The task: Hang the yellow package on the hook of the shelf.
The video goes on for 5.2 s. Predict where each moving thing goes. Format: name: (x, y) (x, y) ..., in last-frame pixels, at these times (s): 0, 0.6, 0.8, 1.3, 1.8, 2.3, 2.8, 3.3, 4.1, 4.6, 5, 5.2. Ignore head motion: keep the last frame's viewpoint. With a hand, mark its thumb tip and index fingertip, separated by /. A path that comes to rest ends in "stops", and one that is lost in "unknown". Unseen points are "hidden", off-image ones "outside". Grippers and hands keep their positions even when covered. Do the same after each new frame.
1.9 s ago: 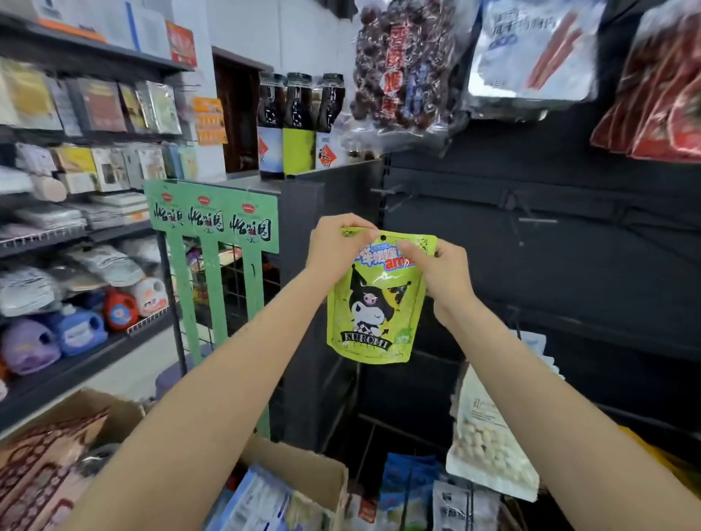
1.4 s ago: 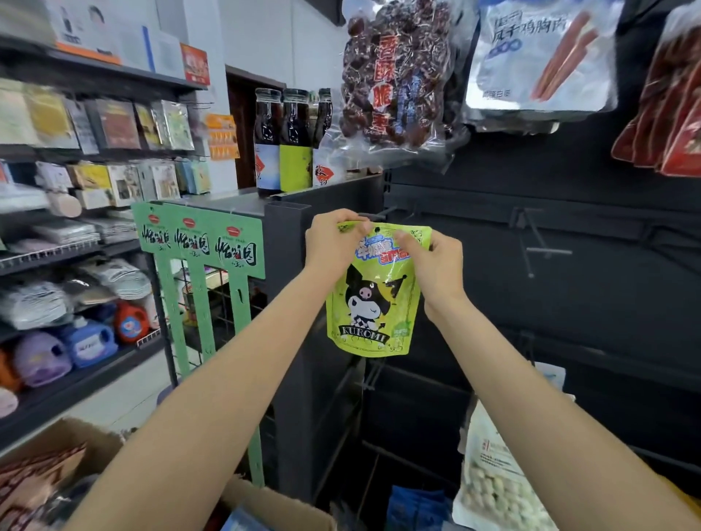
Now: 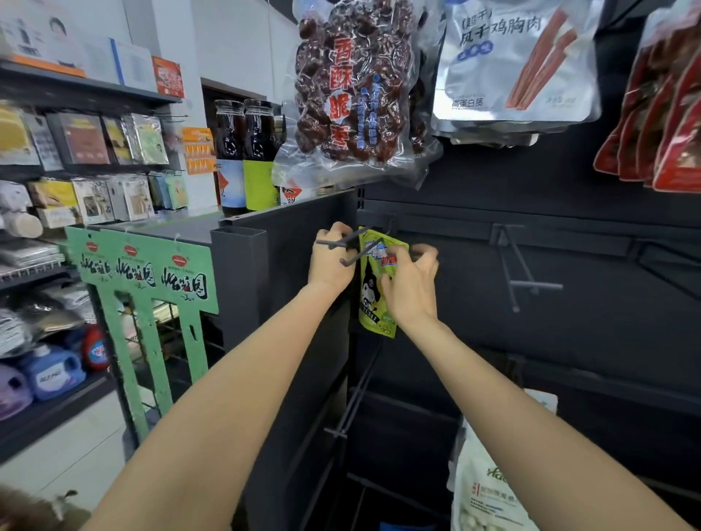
yellow Kuromi pouch: (378, 287) (384, 270) (384, 270) (384, 270) (384, 270) (384, 270) (384, 270) (384, 270) (384, 270) hidden hidden hidden
yellow Kuromi pouch: hidden outside outside outside outside (263, 432) (349, 325) (355, 329) (380, 292) (387, 266) stops
left hand: (349, 250)/(350, 235) (198, 458)/(209, 459) outside outside outside (229, 364)/(237, 331) (320, 251)/(326, 252) (332, 250)/(336, 252) (358, 243)/(356, 237) (296, 348)/(306, 342) outside outside
right hand: (387, 274)/(389, 252) (233, 489)/(222, 483) outside outside outside/(96, 530) (267, 369)/(283, 377) (353, 258)/(354, 269) (368, 255)/(367, 262) (389, 262)/(388, 243) (319, 355)/(309, 346) outside outside

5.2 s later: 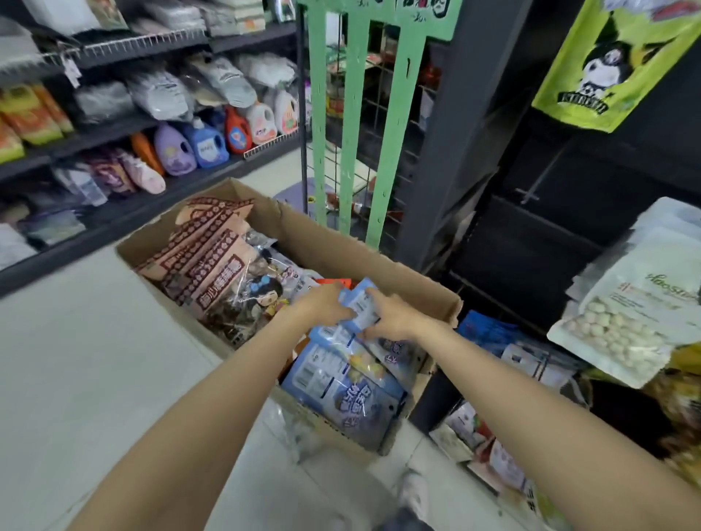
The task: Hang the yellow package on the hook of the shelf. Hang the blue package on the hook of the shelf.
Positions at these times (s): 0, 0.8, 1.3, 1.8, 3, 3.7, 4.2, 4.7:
blue milk tablet candy pouch: (386, 337) (380, 259) (465, 186) (591, 102) (589, 75) (614, 49) stops
blue hamster milk stick pouch: (356, 356) (356, 356) (356, 356) (356, 356) (356, 356) (356, 356) (356, 356) (369, 344)
left hand: (354, 311)/(340, 291) (316, 222)/(317, 229) (465, 124)/(459, 135) outside outside (582, 36)/(599, 14) (368, 244)/(370, 250) (351, 344)/(352, 305)
right hand: (357, 337)/(369, 286) (405, 252)/(412, 255) (522, 155)/(533, 180) outside/(686, 16) outside (610, 78)/(593, 62) (400, 265)/(394, 261) (370, 324)/(377, 322)

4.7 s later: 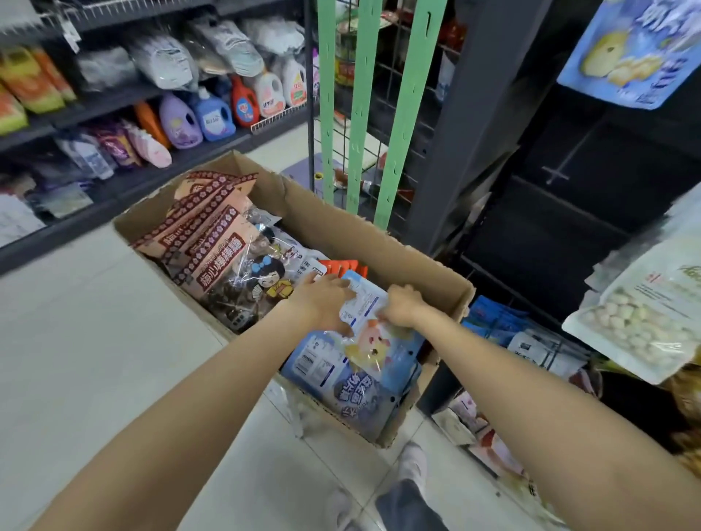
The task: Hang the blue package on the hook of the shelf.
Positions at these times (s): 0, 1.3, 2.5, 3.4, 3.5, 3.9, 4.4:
blue hamster milk stick pouch: (375, 331) (539, 99) (606, 61) (603, 50) (595, 52) (640, 34) (640, 34)
blue milk tablet candy pouch: (342, 385) (342, 385) (342, 385) (342, 385) (342, 385) (342, 385) (350, 368)
left hand: (356, 328)/(358, 288) outside/(561, 7) outside outside outside (497, 116)/(493, 113) (320, 304)/(313, 265)
right hand: (376, 309)/(384, 307) outside/(617, 52) outside outside outside (537, 120)/(526, 108) (347, 329)/(355, 309)

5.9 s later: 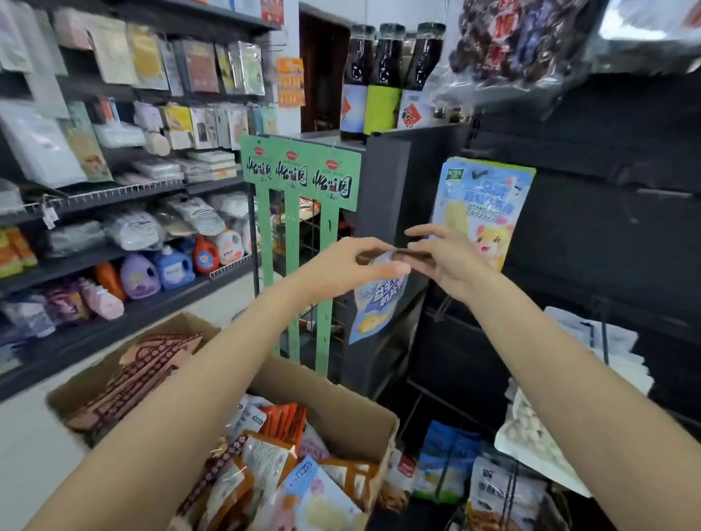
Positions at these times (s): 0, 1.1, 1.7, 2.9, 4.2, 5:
blue milk tablet candy pouch: (379, 298) (471, 222) (477, 211) (519, 246) stops
blue hamster milk stick pouch: (315, 501) (315, 501) (315, 501) (315, 501) (309, 422) (354, 320)
left hand: (408, 265)/(407, 260) (457, 160)/(453, 159) (468, 169)/(464, 166) (292, 380)/(287, 377) (291, 401)/(291, 401) (346, 269)/(333, 281)
right hand: (410, 248)/(405, 235) (514, 181)/(524, 207) (489, 201)/(492, 179) (311, 406)/(310, 405) (294, 386)/(313, 395) (377, 286)/(394, 299)

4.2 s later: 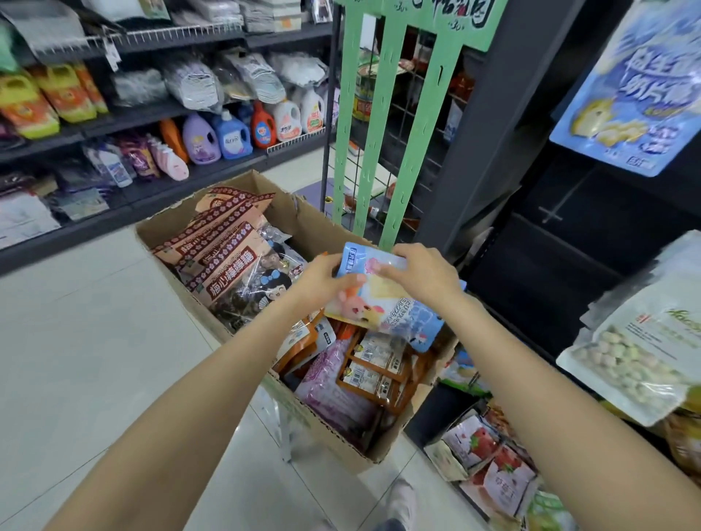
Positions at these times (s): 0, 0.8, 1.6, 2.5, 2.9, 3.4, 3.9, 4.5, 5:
blue hamster milk stick pouch: (389, 298) (484, 187) (694, 70) (687, 75) (668, 86) (657, 101) (654, 81) (666, 79) (669, 67)
left hand: (365, 276)/(364, 276) (470, 126)/(454, 137) outside outside outside outside (678, 16)/outside (655, 50)/outside (467, 166)/(462, 171)
right hand: (371, 262)/(390, 274) (511, 153)/(523, 177) outside outside outside outside (676, 75)/outside (687, 89)/outside (492, 182)/(481, 178)

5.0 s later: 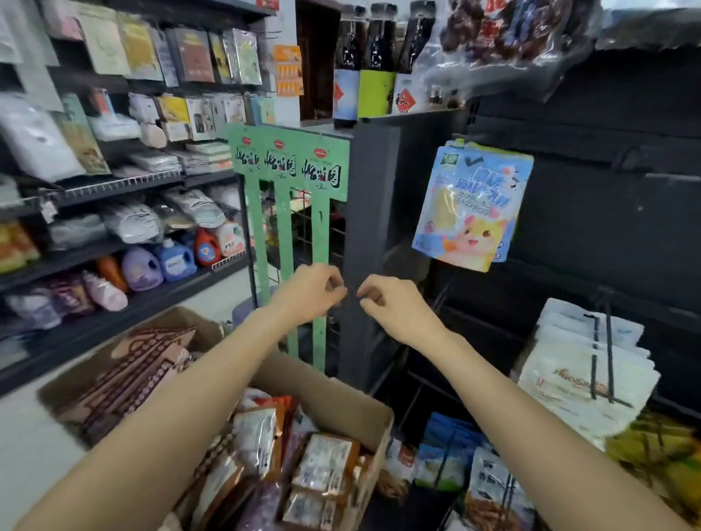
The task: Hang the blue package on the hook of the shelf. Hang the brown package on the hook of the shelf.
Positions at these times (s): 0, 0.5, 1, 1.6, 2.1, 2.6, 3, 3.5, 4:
brown lollipop package: hidden (157, 421) (195, 451) (272, 363) (460, 321) (667, 294) (655, 276) (642, 273) (630, 237)
left hand: (345, 288)/(342, 292) (220, 437)/(221, 398) (223, 411)/(226, 409) (239, 319)/(239, 335) (465, 260)/(447, 262) (643, 207)/(642, 213) (641, 190)/(635, 196) (621, 194)/(621, 200) (597, 171)/(614, 179)
right hand: (364, 299)/(358, 296) (253, 432)/(261, 405) (220, 446)/(215, 427) (313, 366)/(309, 361) (477, 269)/(474, 273) outside outside/(686, 235) (689, 219)/(686, 245) (700, 186)/(678, 172)

